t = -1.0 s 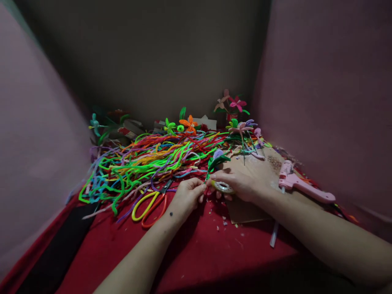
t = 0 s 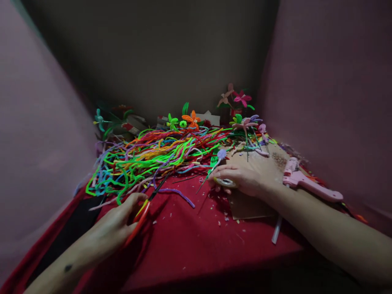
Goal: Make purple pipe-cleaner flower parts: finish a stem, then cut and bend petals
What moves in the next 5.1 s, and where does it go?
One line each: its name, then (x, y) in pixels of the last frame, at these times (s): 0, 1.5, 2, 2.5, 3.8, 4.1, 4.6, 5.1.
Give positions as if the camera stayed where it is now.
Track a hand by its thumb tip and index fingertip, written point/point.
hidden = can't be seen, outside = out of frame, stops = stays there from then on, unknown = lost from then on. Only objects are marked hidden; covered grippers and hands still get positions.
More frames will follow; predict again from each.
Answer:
purple pipe-cleaner flower bud with green leaf: (219, 160) (219, 161) (219, 160) (220, 160) (223, 155) (225, 154) (222, 143) (222, 147)
yellow tape roll: (225, 181) (227, 181) (228, 180) (229, 180) (229, 177) (229, 178) (231, 173) (231, 172)
scissors with yellow and orange handles: hidden (197, 210) (191, 223) hidden (155, 199) stops
right hand: (214, 177)/(212, 184) (219, 177)/(217, 185) (219, 176)/(213, 182) (219, 177)/(214, 181) (220, 171)/(216, 176) (220, 173)/(215, 177) (228, 166)/(219, 167) (227, 164)/(218, 165)

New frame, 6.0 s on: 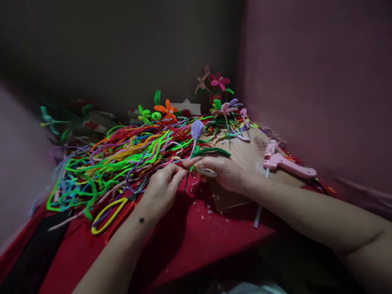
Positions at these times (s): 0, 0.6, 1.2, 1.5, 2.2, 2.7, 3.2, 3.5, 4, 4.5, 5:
purple pipe-cleaner flower bud with green leaf: (195, 141) (186, 140) (191, 137) (191, 138) (190, 140) (189, 138) (188, 139) (188, 139) (185, 141) (189, 149) (188, 149)
left hand: (186, 172)/(182, 181) (192, 172)/(189, 183) (199, 177)/(195, 185) (193, 175)/(188, 176) (191, 173)/(192, 173) (192, 172)/(187, 169) (197, 177)/(193, 175) (191, 175)/(191, 177) (191, 173)/(188, 181) (188, 174)/(186, 183) (188, 178)/(194, 166)
right hand: (198, 165)/(187, 168) (201, 164)/(184, 166) (202, 160)/(182, 162) (201, 159)/(186, 162) (199, 165)/(183, 166) (199, 167)/(180, 162) (199, 165)/(181, 161) (199, 165)/(181, 161) (199, 168)/(179, 165) (198, 168)/(184, 166) (200, 170)/(183, 159)

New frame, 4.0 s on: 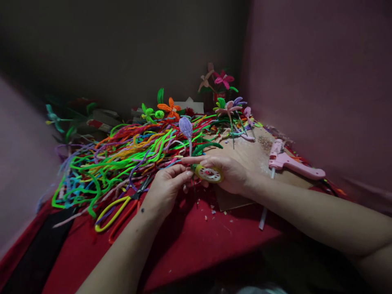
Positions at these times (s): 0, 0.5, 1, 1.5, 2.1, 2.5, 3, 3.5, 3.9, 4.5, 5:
purple pipe-cleaner flower bud with green leaf: (189, 139) (193, 147) (192, 148) (191, 146) (192, 149) (192, 150) (192, 150) (192, 149) (193, 149) (201, 132) (196, 143)
yellow tape roll: (209, 173) (210, 174) (208, 178) (202, 172) (209, 180) (211, 186) (205, 187) (206, 173) (220, 189) (225, 196) (225, 196)
left hand: (195, 172)/(192, 180) (192, 173)/(189, 182) (192, 177)/(198, 165) (191, 178)/(193, 184) (192, 185)/(201, 171) (195, 194)/(203, 183) (191, 185)/(192, 194) (195, 182)/(190, 191) (191, 186)/(185, 192) (193, 184)/(184, 192) (181, 179)/(184, 175)
right hand: (203, 167)/(182, 163) (202, 167)/(188, 165) (204, 169)/(187, 158) (200, 174)/(187, 154) (207, 172)/(186, 162) (206, 177)/(186, 175) (201, 184)/(182, 167) (205, 180)/(190, 156) (218, 204)/(218, 192) (191, 163)/(194, 164) (187, 172)/(205, 168)

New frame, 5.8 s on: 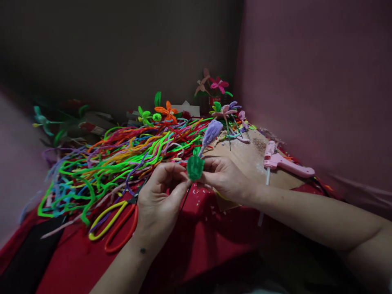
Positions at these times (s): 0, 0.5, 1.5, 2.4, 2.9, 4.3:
purple pipe-cleaner flower bud with green leaf: (205, 145) (211, 144) (205, 147) (199, 143) (175, 133) (147, 127)
pale pink pipe-cleaner flower: (225, 112) (225, 112) (225, 112) (225, 112) (225, 112) (191, 113)
left hand: (189, 180)/(185, 173) (202, 199)/(218, 175) (198, 181)/(194, 195) (191, 182)/(194, 185) (187, 174)/(189, 178) (171, 165)/(176, 166)
right hand: (190, 177)/(192, 179) (195, 168)/(201, 169) (194, 177)/(199, 176) (191, 180)/(197, 173) (205, 146)/(204, 144) (187, 147)/(193, 153)

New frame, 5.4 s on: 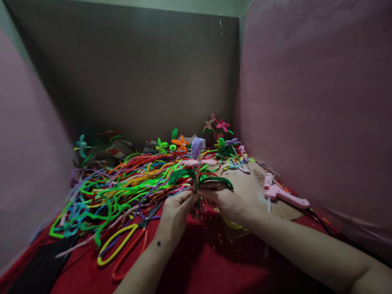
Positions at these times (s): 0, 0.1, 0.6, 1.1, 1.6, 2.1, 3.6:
purple pipe-cleaner flower bud with green leaf: (196, 156) (195, 156) (192, 154) (185, 148) (181, 147) (176, 146) (188, 146)
pale pink pipe-cleaner flower: (200, 164) (197, 165) (198, 164) (189, 158) (186, 156) (181, 155) (182, 158)
open-petaled purple pipe-cleaner flower: (232, 142) (232, 142) (232, 142) (232, 142) (233, 142) (241, 126) (224, 172)
left hand: (200, 193)/(202, 206) (200, 194)/(201, 208) (203, 197)/(203, 195) (196, 192)/(198, 194) (193, 190)/(196, 192) (191, 188)/(193, 192) (196, 194)/(193, 197)
right hand: (196, 191)/(197, 196) (196, 192)/(198, 197) (198, 194)/(197, 197) (226, 160)/(223, 159) (233, 153)/(237, 151) (236, 138)/(238, 143) (205, 196)/(202, 200)

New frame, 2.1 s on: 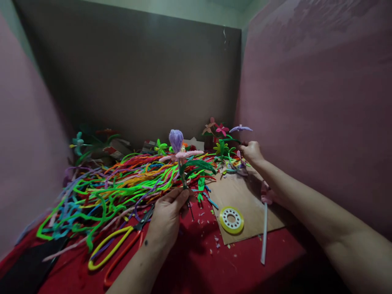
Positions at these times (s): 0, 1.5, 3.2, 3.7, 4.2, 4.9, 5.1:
purple pipe-cleaner flower bud with green leaf: (177, 148) (190, 148) (198, 151) (186, 148) (177, 147) (172, 149) (167, 146)
yellow tape roll: (231, 219) (231, 219) (231, 219) (231, 219) (234, 215) (208, 199) (207, 196)
pale pink pipe-cleaner flower: (182, 157) (182, 160) (188, 167) (178, 161) (170, 162) (174, 161) (166, 161)
open-petaled purple pipe-cleaner flower: (240, 131) (214, 183) (208, 174) (199, 168) (194, 165) (179, 165) (180, 164)
left hand: (190, 191)/(192, 195) (196, 196)/(193, 199) (201, 202)/(202, 207) (196, 197)/(197, 207) (195, 193)/(196, 202) (193, 192)/(194, 194) (194, 192)/(194, 192)
right hand: (235, 142)/(237, 147) (205, 199)/(202, 203) (198, 197)/(208, 206) (207, 195)/(201, 192) (230, 222)/(223, 198) (205, 210)/(197, 181) (207, 203)/(193, 190)

